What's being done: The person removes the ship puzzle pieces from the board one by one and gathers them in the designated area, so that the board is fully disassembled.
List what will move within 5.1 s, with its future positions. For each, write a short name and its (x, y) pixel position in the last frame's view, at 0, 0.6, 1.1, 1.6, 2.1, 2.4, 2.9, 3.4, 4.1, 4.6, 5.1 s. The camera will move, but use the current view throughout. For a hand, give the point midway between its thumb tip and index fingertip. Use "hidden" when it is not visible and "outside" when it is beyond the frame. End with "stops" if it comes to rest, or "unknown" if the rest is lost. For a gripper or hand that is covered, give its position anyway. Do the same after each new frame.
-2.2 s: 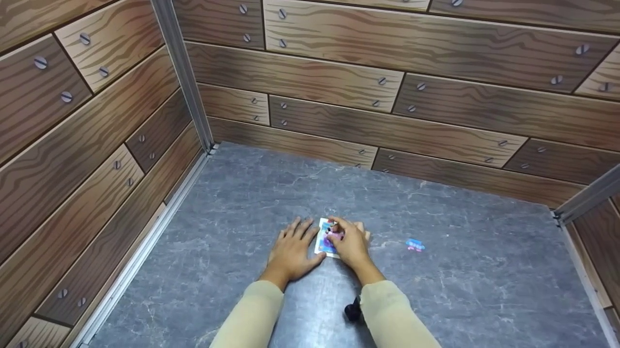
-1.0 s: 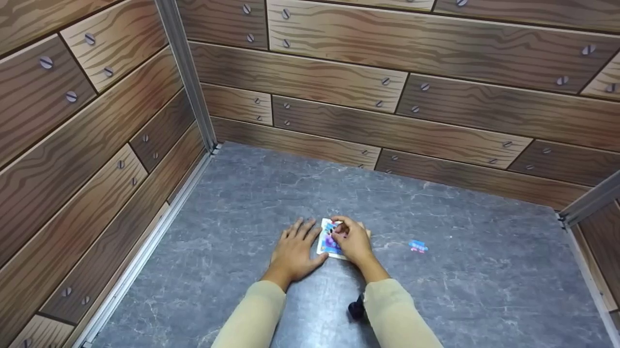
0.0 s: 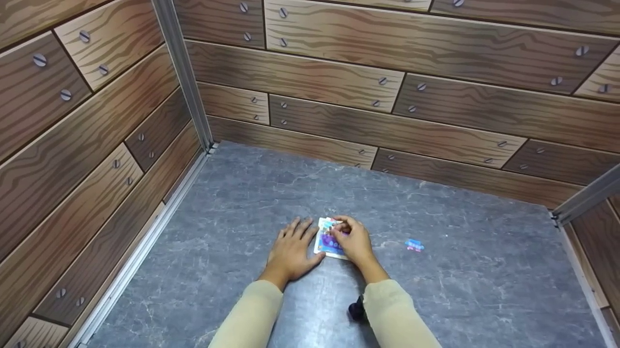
teal, white and red puzzle piece: (329, 226) (350, 231) (379, 240) (387, 241) stops
right hand: (341, 228) (367, 232) (388, 243) (397, 243) (400, 243) (399, 242) (400, 242) (379, 235) (344, 237) (336, 239) (336, 240)

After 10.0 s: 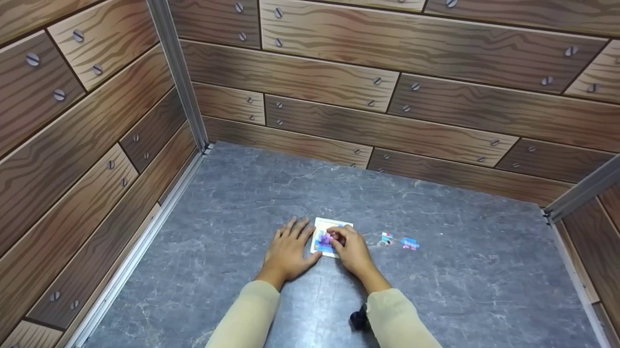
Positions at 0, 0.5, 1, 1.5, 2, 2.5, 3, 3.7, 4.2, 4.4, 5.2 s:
purple edge puzzle piece: (326, 238) (351, 242) (381, 253) (385, 257) stops
right hand: (338, 238) (360, 243) (390, 253) (395, 257) (393, 260) (394, 259) (375, 249) (332, 245) (330, 247) (331, 246) (336, 246)

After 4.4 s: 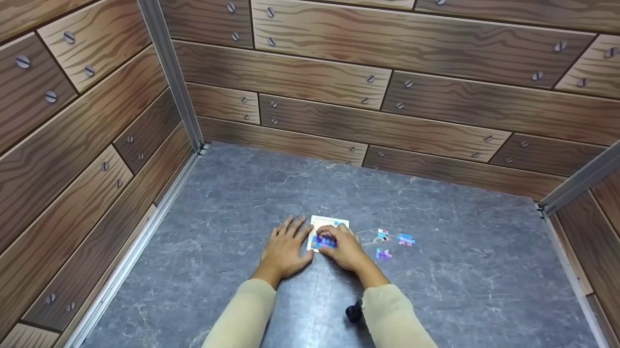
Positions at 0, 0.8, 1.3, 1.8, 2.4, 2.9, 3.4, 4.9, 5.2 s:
blue and purple corner puzzle piece: (319, 242) (321, 240) (323, 240) (324, 240) (324, 241) (327, 245) (339, 257) (381, 275) (381, 276)
right hand: (327, 244) (332, 244) (334, 241) (335, 240) (337, 242) (340, 246) (352, 257) (389, 281) (388, 281)

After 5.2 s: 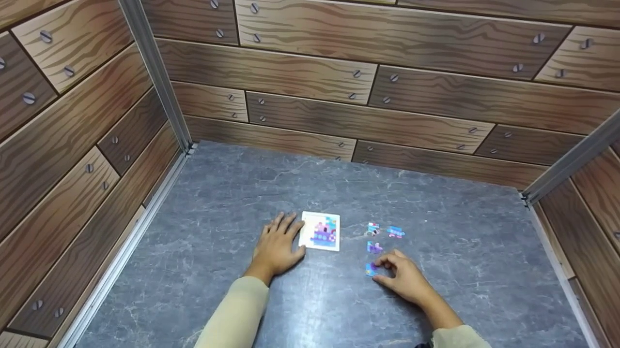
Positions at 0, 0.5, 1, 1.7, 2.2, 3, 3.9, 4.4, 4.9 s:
right hand: (380, 273) (364, 246) (332, 233) stops

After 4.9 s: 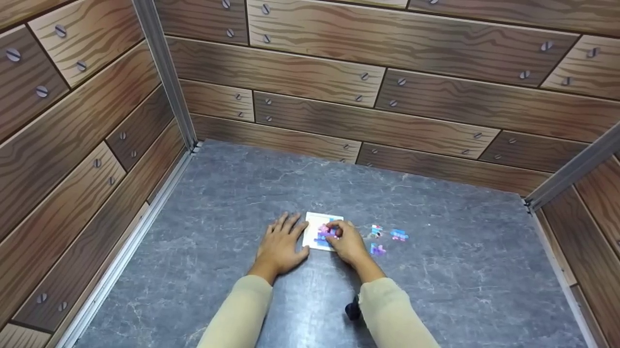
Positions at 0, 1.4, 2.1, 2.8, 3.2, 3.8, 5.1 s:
pink and purple center puzzle piece: (326, 232) (390, 248) (398, 254) stops
right hand: (335, 235) (400, 250) (408, 258) (408, 257) (412, 252) (385, 236) (333, 247)

